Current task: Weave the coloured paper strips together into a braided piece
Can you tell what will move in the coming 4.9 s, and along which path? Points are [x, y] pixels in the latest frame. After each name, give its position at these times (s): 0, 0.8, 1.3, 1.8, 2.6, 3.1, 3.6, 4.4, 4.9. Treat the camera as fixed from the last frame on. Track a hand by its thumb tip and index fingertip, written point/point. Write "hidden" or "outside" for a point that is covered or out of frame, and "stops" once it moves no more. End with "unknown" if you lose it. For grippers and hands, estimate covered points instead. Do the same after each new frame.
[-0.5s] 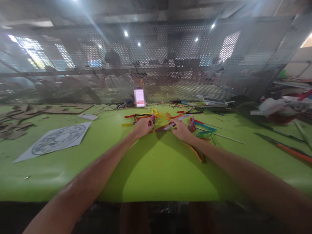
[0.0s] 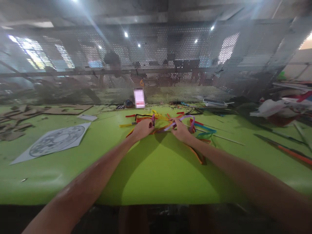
bunch of pink and orange paper strips: [160, 129] [163, 122] [171, 129] [171, 130] [169, 129] stops
lilac paper strip: [178, 121] [177, 113] [187, 114] [178, 117] [177, 118] stops
left hand: [153, 127]/[151, 128] [156, 120]/[156, 120] [171, 132]/[172, 132] [167, 134]/[167, 136] [165, 134]/[166, 135] stops
right hand: [172, 129]/[169, 121] [178, 127]/[168, 125] [177, 131]/[165, 120] [175, 130]/[169, 127] [174, 128]/[169, 126] [173, 129]/[169, 128] stops

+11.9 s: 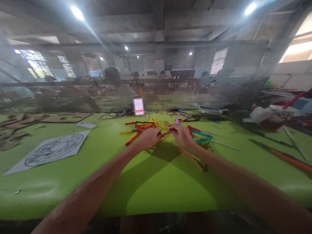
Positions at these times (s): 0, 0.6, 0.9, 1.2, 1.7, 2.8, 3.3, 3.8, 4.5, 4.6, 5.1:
bunch of pink and orange paper strips: [166, 133] [167, 133] [167, 133] [167, 134] [167, 133] [144, 111] [164, 130] [165, 132] stops
lilac paper strip: [177, 121] [180, 119] [178, 120] [177, 120] [176, 120] [154, 149] [157, 148] stops
left hand: [161, 134]/[159, 137] [160, 136]/[162, 138] [160, 136]/[162, 138] [159, 137]/[162, 139] [160, 135]/[161, 137] [144, 111]/[146, 112] [162, 134]/[160, 135] stops
right hand: [172, 130]/[168, 130] [174, 129]/[170, 128] [173, 130]/[169, 128] [174, 132]/[168, 128] [176, 132]/[166, 128] [165, 149]/[164, 154] [167, 137]/[164, 128] [167, 133]/[168, 135] stops

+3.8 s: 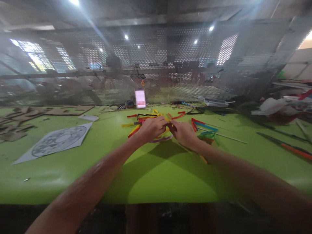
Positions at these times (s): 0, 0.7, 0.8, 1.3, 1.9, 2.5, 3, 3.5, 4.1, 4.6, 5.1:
right hand: [170, 126]/[171, 127] [171, 126]/[170, 127] [171, 126]/[170, 127] [173, 126]/[171, 126] [172, 127]/[171, 128] [173, 128]/[171, 128] [172, 127]/[172, 127] [173, 127]/[171, 128] [173, 127]/[172, 128] [173, 127]/[172, 129] [176, 121]/[177, 125]

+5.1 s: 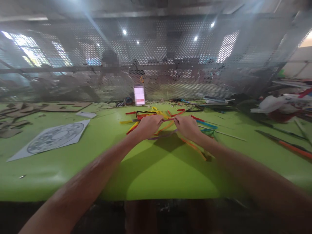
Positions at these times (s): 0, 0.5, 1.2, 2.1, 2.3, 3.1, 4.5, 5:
left hand: [163, 121]/[162, 123] [156, 119]/[155, 122] [160, 120]/[158, 124] [167, 124]/[164, 126] [166, 125]/[165, 127] [167, 129]/[165, 130] [165, 128]/[167, 132] [165, 130]/[168, 133]
right hand: [176, 119]/[176, 122] [182, 116]/[181, 120] [170, 123]/[171, 121] [170, 123]/[168, 125] [170, 125]/[168, 125] [170, 127]/[169, 127] [172, 125]/[167, 128] [169, 126]/[168, 131]

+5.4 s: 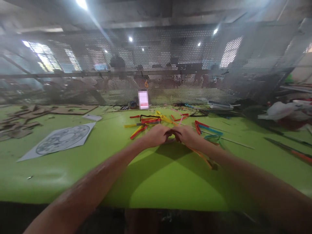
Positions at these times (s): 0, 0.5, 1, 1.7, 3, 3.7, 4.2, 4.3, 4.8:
left hand: [171, 135]/[171, 138] [172, 137]/[171, 139] [171, 134]/[172, 139] [170, 132]/[167, 136] stops

